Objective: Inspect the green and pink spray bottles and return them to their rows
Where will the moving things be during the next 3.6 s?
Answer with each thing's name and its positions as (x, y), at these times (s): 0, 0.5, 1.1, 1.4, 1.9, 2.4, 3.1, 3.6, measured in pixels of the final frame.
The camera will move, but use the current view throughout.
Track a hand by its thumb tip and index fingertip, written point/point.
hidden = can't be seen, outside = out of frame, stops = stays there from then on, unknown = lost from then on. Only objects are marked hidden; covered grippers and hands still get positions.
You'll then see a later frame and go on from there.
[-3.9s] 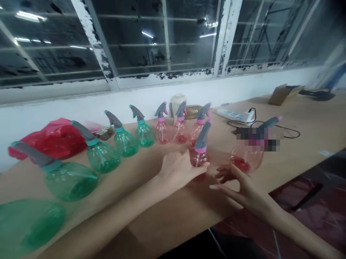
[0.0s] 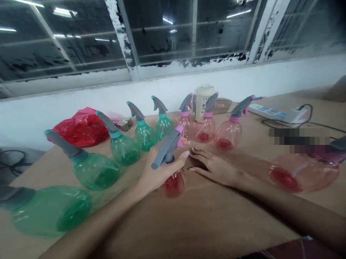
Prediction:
pink spray bottle: (173, 177) (172, 181) (172, 179) (172, 179) (170, 181) (170, 178) (170, 181) (174, 185)
left hand: (186, 153)/(184, 146) (187, 153)/(182, 158) (187, 155)/(183, 151) (188, 155)/(184, 153) (187, 153)/(181, 158) (185, 153)/(182, 149) (189, 154)/(184, 153) (192, 156)/(187, 138)

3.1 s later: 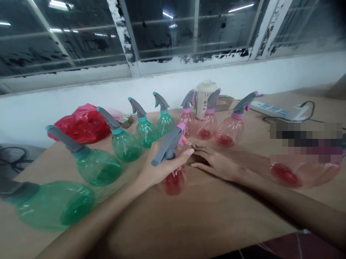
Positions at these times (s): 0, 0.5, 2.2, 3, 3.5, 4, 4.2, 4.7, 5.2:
pink spray bottle: (173, 176) (177, 178) (256, 143) (259, 136) (258, 140) stops
pink spray bottle: (307, 165) (307, 165) (345, 171) (340, 179) (338, 184) (237, 182) (201, 197) (175, 197) (183, 180)
left hand: (192, 149)/(186, 149) (195, 151)/(189, 134) (265, 160)/(243, 136) (268, 152)/(246, 129) (270, 157)/(245, 132) (225, 177)/(214, 146) (216, 182)/(200, 142) (185, 162)/(188, 149) (184, 138)/(191, 150)
right hand: (194, 167)/(190, 152) (195, 167)/(189, 153) (322, 174)/(328, 155) unknown

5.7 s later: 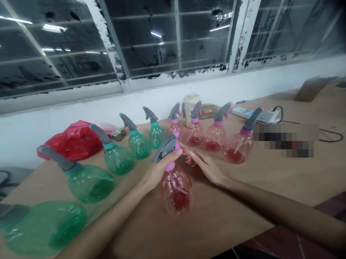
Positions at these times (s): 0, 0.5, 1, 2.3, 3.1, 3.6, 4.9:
pink spray bottle: (175, 186) (172, 190) (175, 195) (174, 191) (173, 192) (173, 192) (206, 177)
left hand: (182, 148)/(189, 151) (172, 145)/(177, 153) (178, 149)/(187, 159) (175, 149)/(184, 157) (175, 147)/(184, 151) (173, 145)/(184, 149) (207, 184)/(197, 150)
right hand: (192, 155)/(188, 161) (192, 157)/(190, 162) (193, 155)/(194, 162) (194, 155)/(192, 161) (194, 155)/(192, 160) (194, 155)/(192, 161) (198, 201)/(203, 175)

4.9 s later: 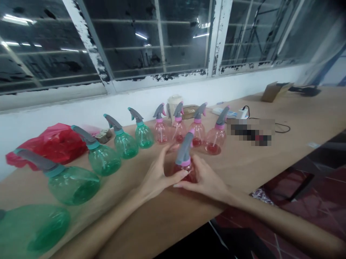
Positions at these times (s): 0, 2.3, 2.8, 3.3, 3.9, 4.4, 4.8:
pink spray bottle: (185, 167) (240, 148) stops
green spray bottle: (143, 135) (142, 132) (143, 133) (144, 137) (149, 146) (177, 178) (177, 176)
left hand: (184, 171)/(177, 144) (153, 132)/(146, 125) (154, 133)/(148, 128) (152, 137)/(148, 131) (155, 148)/(153, 139) (183, 193)/(185, 174) (165, 187)/(162, 171)

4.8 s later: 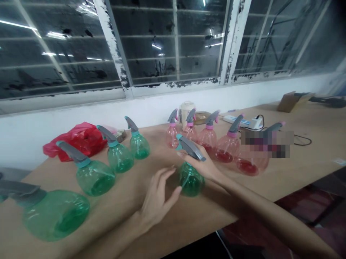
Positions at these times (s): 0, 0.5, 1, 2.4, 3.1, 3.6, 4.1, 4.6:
green spray bottle: (191, 176) (188, 176) (190, 179) (194, 180) (196, 181) (197, 184) stops
left hand: (176, 187)/(175, 171) (167, 176)/(165, 167) (168, 177)/(166, 168) stops
right hand: (179, 154)/(176, 146) (180, 137)/(179, 147) (183, 140)/(177, 145) (186, 141)/(178, 146) (185, 141)/(178, 149) (184, 144)/(178, 152) stops

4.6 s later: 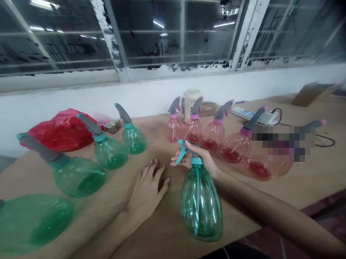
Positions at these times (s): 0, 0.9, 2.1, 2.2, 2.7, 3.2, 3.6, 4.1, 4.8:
green spray bottle: (201, 198) (181, 178) (154, 135) (152, 130) stops
pink spray bottle: (174, 127) (174, 127) (174, 127) (174, 127) (174, 127) (173, 126) (172, 136) (175, 149) (173, 170)
left hand: (166, 179)/(164, 167) (164, 180)/(163, 168) (159, 180)/(156, 169) (159, 180)/(157, 169) (161, 159)/(163, 152) (182, 124)/(180, 118) (180, 135)/(181, 128) (180, 145)/(164, 126) (177, 156)/(174, 160)
right hand: (187, 142)/(180, 150) (171, 149)/(167, 139) (150, 140)/(159, 126) (148, 138)/(158, 125) (165, 147)/(170, 136) (223, 184)/(221, 176) (227, 192)/(224, 183) (229, 196)/(225, 186) (201, 169)/(198, 168)

